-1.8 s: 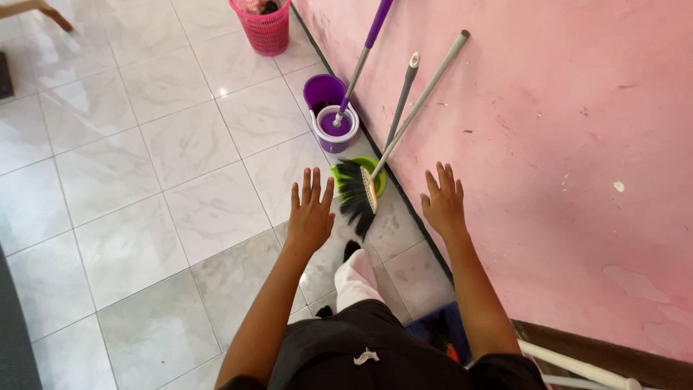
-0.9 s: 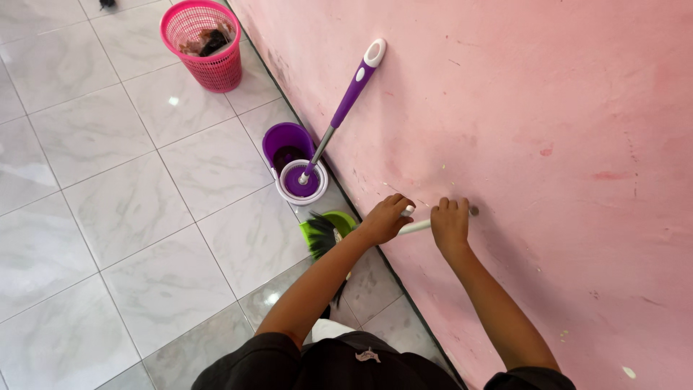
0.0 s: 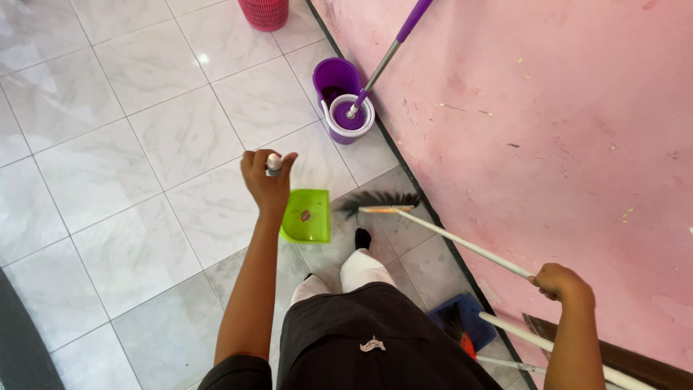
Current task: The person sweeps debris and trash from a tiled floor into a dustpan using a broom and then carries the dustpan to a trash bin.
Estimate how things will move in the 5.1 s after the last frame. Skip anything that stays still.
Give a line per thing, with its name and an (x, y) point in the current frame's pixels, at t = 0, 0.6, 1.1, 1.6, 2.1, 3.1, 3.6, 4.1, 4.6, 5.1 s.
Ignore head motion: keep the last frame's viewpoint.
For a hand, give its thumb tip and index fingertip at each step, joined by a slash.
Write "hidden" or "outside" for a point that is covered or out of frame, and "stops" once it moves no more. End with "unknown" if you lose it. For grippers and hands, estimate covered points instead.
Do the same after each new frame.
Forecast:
black-bristled broom with pale handle: (449, 235) (418, 219) (415, 165) (419, 225) (385, 213) (322, 264) (293, 159) (234, 117) (280, 103) (269, 27)
green long-handled dustpan: (304, 216) (287, 255) (327, 210) (329, 221) (304, 231) (221, 285) (210, 270) (218, 203) (199, 145) (196, 80)
left hand: (295, 156)/(277, 161) (288, 211)/(277, 235) (338, 215)/(332, 231) (357, 222)/(352, 238) (337, 235)/(336, 254) (177, 316)/(185, 338) (160, 293)/(169, 313) (171, 178)/(180, 196) (153, 100)/(164, 120) outside/(126, 7)
right hand: (531, 278)/(541, 283) (442, 257)/(445, 260) (441, 195)/(442, 200) (482, 266)/(474, 270) (423, 253)/(425, 255) (294, 266)/(300, 268) (328, 239)/(324, 235) (281, 131)/(280, 131) (279, 143)/(284, 140) (288, 56)/(295, 59)

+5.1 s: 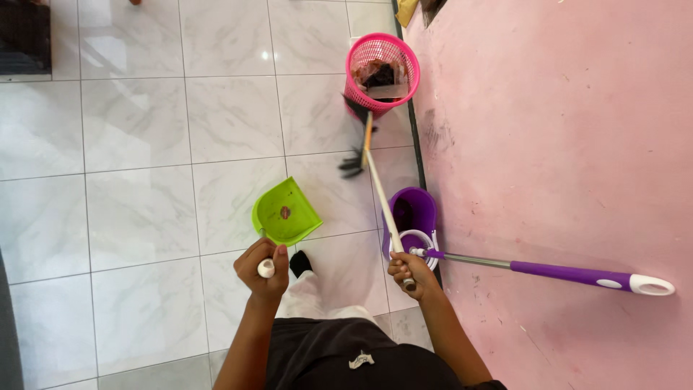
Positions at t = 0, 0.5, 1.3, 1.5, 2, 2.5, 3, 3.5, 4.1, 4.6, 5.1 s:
black-bristled broom with pale handle: (380, 195) (332, 163) (359, 100) (350, 92) (348, 99) (263, 181) outside (287, 241) (236, 232) outside outside
green long-handled dustpan: (285, 213) (278, 150) (299, 87) (302, 99) (280, 168) (290, 325) outside outside outside outside outside
left hand: (282, 243)/(275, 261) (288, 176)/(282, 194) (303, 110)/(303, 129) (304, 113)/(304, 133) (286, 186)/(288, 204) (307, 375)/(310, 365) outside outside outside outside outside
right hand: (393, 253)/(399, 259) (344, 206)/(351, 205) (370, 156)/(378, 154) (367, 123)/(374, 124) (355, 137)/(362, 137) (331, 226)/(333, 225) (287, 341)/(294, 353) (333, 196)/(330, 212) (310, 221)/(306, 223) outside (204, 383)/outside

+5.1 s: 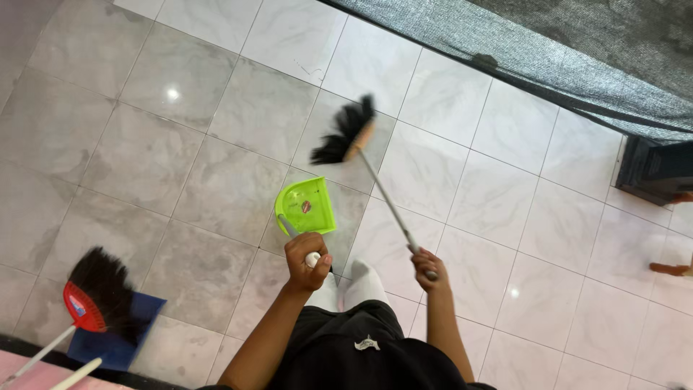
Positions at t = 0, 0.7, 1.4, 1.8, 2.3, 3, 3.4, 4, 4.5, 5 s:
black-bristled broom with pale handle: (384, 197) (455, 123) (232, 46) outside (397, 78) (499, 191) (323, 111) (344, 149) (492, 252) (451, 264)
green long-handled dustpan: (305, 207) (368, 100) outside outside outside (364, 76) (310, 128) (287, 183) (354, 264) (338, 332)
left hand: (332, 254)/(319, 258) (377, 135)/(366, 144) outside/(261, 15) outside (333, 23)/(323, 40) (337, 118)/(329, 131) (278, 138)/(273, 148) (347, 187)/(333, 191) (357, 232)/(344, 247) (318, 312)/(324, 324)
right hand: (422, 246)/(410, 242) (464, 185)/(461, 178) (285, 66)/(283, 72) (300, 28)/(296, 30) (425, 122)/(415, 122) (481, 226)/(480, 227) (368, 185)/(351, 181) (371, 191)/(371, 194) (484, 276)/(482, 277) (454, 302)/(453, 306)

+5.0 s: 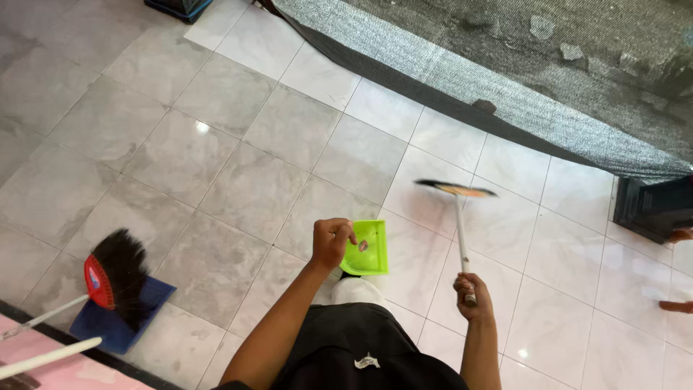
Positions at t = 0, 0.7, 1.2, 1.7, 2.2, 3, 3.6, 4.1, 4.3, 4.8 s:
black-bristled broom with pale handle: (461, 233) (353, 232) (555, 326) (536, 253) (477, 183) (652, 249) (615, 188) (675, 213) (682, 250) outside
green long-handled dustpan: (363, 247) (347, 275) (455, 273) (532, 248) (535, 183) (639, 171) outside outside outside outside
left hand: (347, 226)/(350, 241) (364, 270)/(355, 282) (457, 255)/(448, 273) (524, 245)/(509, 256) (530, 177)/(515, 188) (636, 171)/(619, 183) outside outside outside outside
right hand: (464, 270)/(463, 273) (397, 267)/(393, 272) (554, 352)/(554, 359) (548, 313)/(540, 309) (493, 228)/(490, 231) (633, 286)/(627, 287) (625, 225)/(623, 229) (676, 251)/(662, 241) (679, 278)/(667, 274) outside

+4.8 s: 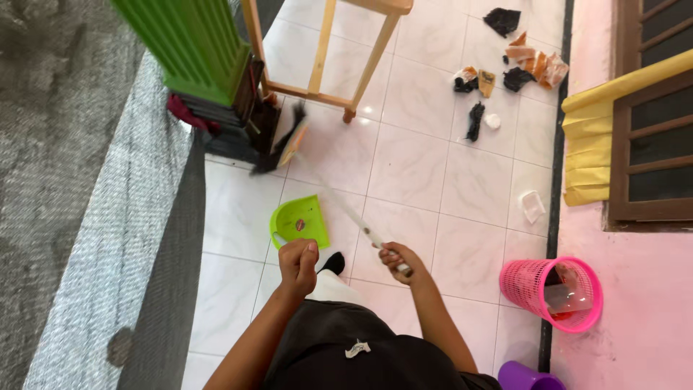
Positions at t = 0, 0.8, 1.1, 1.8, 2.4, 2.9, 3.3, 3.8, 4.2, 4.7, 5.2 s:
black-bristled broom with pale handle: (341, 203) (436, 162) (390, 144) (435, 249) (270, 364) (355, 213) (432, 171) (402, 338) (441, 248) (490, 269) (482, 307)
green long-handled dustpan: (300, 224) (401, 158) (416, 136) (421, 163) (378, 192) (378, 106) (408, 106) (465, 178) (505, 183) (551, 167) (575, 166)
left hand: (312, 244)/(308, 262) (386, 161)/(374, 176) (408, 128)/(391, 139) (418, 167)/(396, 170) (368, 177)/(349, 174) (364, 95)/(341, 103) (393, 99)/(369, 105) (443, 152)/(419, 155) (487, 171)/(459, 175) (530, 160)/(499, 164) (554, 144)/(528, 148)
right hand: (386, 244)/(377, 245) (423, 222)/(423, 224) (388, 192)/(387, 193) (354, 276)/(376, 291) (307, 346)/(301, 355) (345, 186)/(345, 188) (356, 213)/(357, 212) (386, 306)/(382, 311) (414, 236)/(415, 237) (416, 304)/(421, 314) (459, 275)/(461, 283)

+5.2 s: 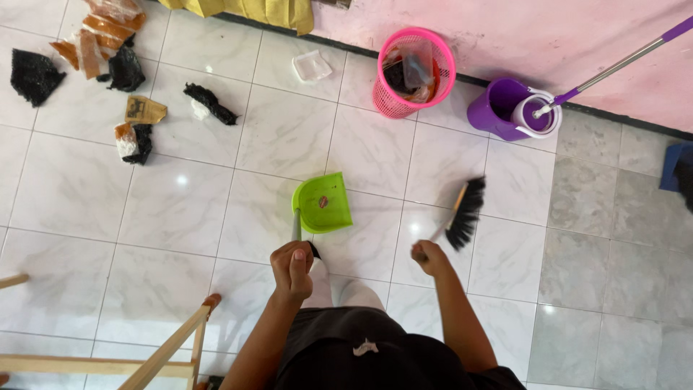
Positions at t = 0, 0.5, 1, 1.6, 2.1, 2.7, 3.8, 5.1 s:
black-bristled broom with pale handle: (446, 224) (323, 133) (345, 108) (381, 91) (268, 70) (346, 147) (420, 223) (373, 234)
green long-handled dustpan: (323, 203) (265, 191) (294, 107) (315, 71) (264, 112) (225, 160) (283, 226) (296, 301)
small clear plastic container: (311, 67) (235, 19) (177, 13) (134, 9) stops
left hand: (298, 247)/(301, 269) (271, 211)/(275, 233) (283, 141)/(293, 168) (311, 110)/(319, 132) (282, 134)/(294, 157) (225, 195)/(238, 218) (295, 274)/(302, 290) (293, 320)/(293, 335)
right hand: (412, 240)/(421, 243) (366, 214)/(365, 211) (361, 168)/(364, 168) (400, 152)/(405, 151) (346, 121)/(342, 121) (325, 191)/(327, 193) (399, 244)/(399, 246) (391, 313)/(393, 308)

